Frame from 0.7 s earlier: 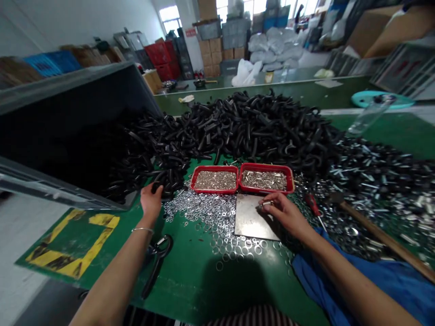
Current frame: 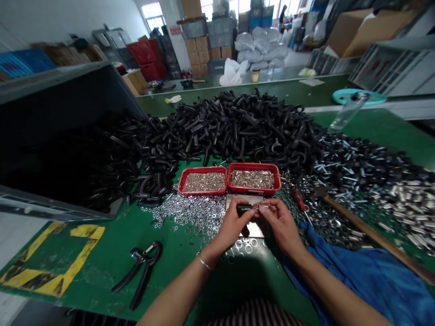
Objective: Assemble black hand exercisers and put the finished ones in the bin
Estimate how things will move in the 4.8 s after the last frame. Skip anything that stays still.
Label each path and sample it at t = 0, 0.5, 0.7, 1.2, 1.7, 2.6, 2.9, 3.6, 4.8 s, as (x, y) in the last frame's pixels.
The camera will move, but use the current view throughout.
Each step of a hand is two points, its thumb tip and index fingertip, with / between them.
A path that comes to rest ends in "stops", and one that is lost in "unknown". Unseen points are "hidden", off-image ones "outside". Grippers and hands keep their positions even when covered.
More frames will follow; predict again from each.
black exerciser handle with adjuster slot: (243, 209) (254, 232) (230, 224) (237, 217) (247, 222) (235, 215) (239, 219) (250, 218) (250, 221)
steel coil spring: (261, 206) (254, 216) (224, 199) (231, 204) (241, 207) (227, 195) (230, 196) (243, 199) (242, 208)
black-knobbed adjusting screw: hidden hidden hidden hidden hidden (381, 199) (405, 198) (261, 217) (255, 218)
left hand: (254, 211)/(247, 204) (259, 219)/(256, 225) (232, 203)/(234, 211) (237, 205)/(241, 209) (246, 208)/(245, 210) (237, 197)/(237, 199) (240, 199)/(240, 202) (251, 205)/(253, 206) (250, 208)/(251, 207)
right hand: (261, 208)/(264, 204) (271, 204)/(269, 205) (283, 220)/(282, 222) (281, 216)/(282, 218) (255, 212)/(252, 216) (381, 204)/(370, 200) (384, 198)/(384, 206) (266, 224)/(260, 217) (257, 215)/(253, 231)

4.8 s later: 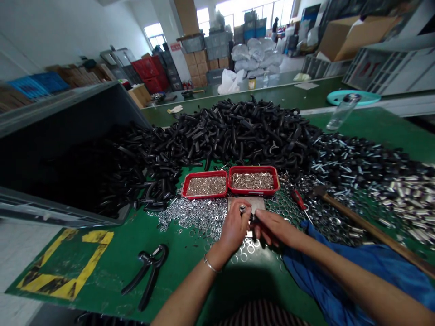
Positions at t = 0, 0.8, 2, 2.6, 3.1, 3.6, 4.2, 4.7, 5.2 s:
wooden-handled hammer: (368, 229) (368, 229) (367, 216) (320, 221) (302, 225) (298, 224) (297, 233) stops
black exerciser handle with adjuster slot: (251, 222) (247, 224) (243, 214) (243, 214) (247, 215) (246, 215) (250, 221) (259, 224) (259, 227)
black hooked exerciser handle: hidden hidden hidden hidden hidden hidden hidden (205, 152) (219, 182)
steel coil spring: (242, 209) (236, 208) (256, 208) (256, 208) (256, 208) (256, 206) (257, 204) (276, 206) (260, 209)
left hand: (249, 209)/(250, 208) (241, 207)/(243, 210) (246, 179)/(246, 177) (244, 177)/(245, 176) (246, 206)/(245, 202) (258, 225)/(245, 194) (261, 233)/(244, 208) (210, 160)/(207, 152) (223, 173)/(224, 170)
right hand: (256, 214)/(254, 231) (250, 218)/(252, 227) (343, 208)/(339, 200) (304, 215)/(303, 211) (292, 224)/(288, 220) (289, 226)/(283, 215) (267, 216)/(261, 212) (270, 207)/(266, 205) (260, 205)/(264, 215)

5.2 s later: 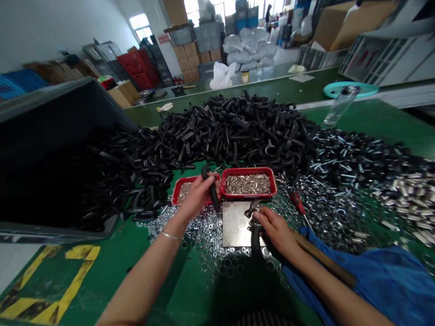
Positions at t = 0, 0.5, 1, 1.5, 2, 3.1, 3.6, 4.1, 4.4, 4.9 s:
black exerciser handle with adjuster slot: (256, 235) (255, 252) (258, 259) (238, 248) (249, 240) (249, 240) (249, 240) (249, 240) (249, 240) (250, 236)
black hooked exerciser handle: (211, 187) (238, 248) (248, 245) (226, 235) (234, 231) (234, 231) (234, 231) (234, 231) (234, 231) (238, 218)
steel coil spring: (257, 216) (252, 224) (260, 239) (255, 227) (250, 217) (250, 217) (250, 217) hidden hidden hidden
black-knobbed adjusting screw: hidden hidden hidden (249, 238) (261, 232) (261, 232) (261, 232) (260, 229) (260, 228) (259, 226)
left hand: (214, 178)/(216, 174) (243, 225)/(248, 234) (261, 259)/(248, 237) (245, 236)/(231, 223) (241, 191)/(235, 189) (236, 181)/(238, 181) (237, 180)/(239, 180) (230, 179)/(234, 174) (225, 214)/(225, 213) (241, 220)/(239, 223)
right hand: (256, 213)/(261, 223) (252, 228)/(258, 236) (256, 247)/(258, 253) (249, 208)/(246, 202) (247, 185)/(247, 186) (258, 210)/(259, 211) (252, 209)/(253, 211) (246, 208)/(247, 208) (239, 208)/(240, 210) (277, 218)/(285, 217)

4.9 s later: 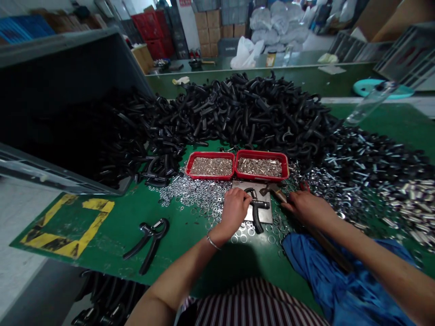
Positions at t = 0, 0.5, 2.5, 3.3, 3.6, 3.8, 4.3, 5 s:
wooden-handled hammer: (306, 225) (303, 214) (305, 230) stops
red-handled screwdriver: (305, 188) (305, 188) (314, 183) (265, 182) (261, 185) (251, 179) (268, 181) (255, 183)
black exerciser handle with adjuster slot: (256, 214) (260, 206) (237, 206) (243, 205) stops
black hooked exerciser handle: (247, 196) (248, 194) (253, 204) (257, 207) stops
left hand: (251, 198)/(249, 200) (260, 215)/(256, 200) (244, 205)/(242, 196) (250, 211)/(246, 194) stops
right hand: (284, 202)/(291, 202) (283, 203)/(283, 203) (315, 191)/(316, 189) (258, 182)/(261, 183) (252, 188)/(256, 187) (250, 174)/(252, 179) (262, 184)/(264, 184) (250, 187)/(254, 187)

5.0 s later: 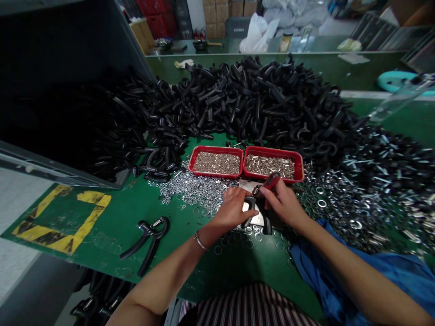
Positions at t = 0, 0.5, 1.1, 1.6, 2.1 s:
red-handled screwdriver: (268, 186) (336, 192) (299, 191) (296, 191) (276, 204)
left hand: (257, 213)/(252, 198) (257, 214)/(252, 199) (256, 196)/(253, 197) (261, 208)/(255, 198) (259, 208)/(253, 199)
right hand: (262, 190)/(267, 191) (332, 190)/(330, 194) (286, 192)/(282, 195) (283, 193)/(280, 191) (263, 200)/(261, 199)

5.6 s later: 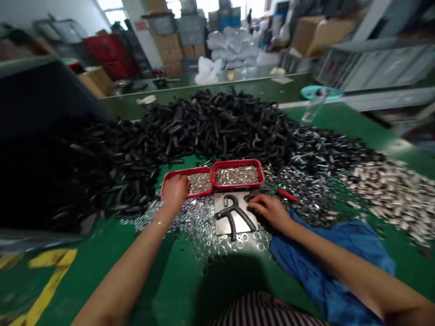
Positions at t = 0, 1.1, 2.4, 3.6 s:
wooden-handled hammer: hidden (265, 211) (263, 217) (278, 222)
right hand: (249, 205)/(248, 207) (230, 212)/(231, 212) (257, 220)/(243, 204) (273, 219)/(267, 203)

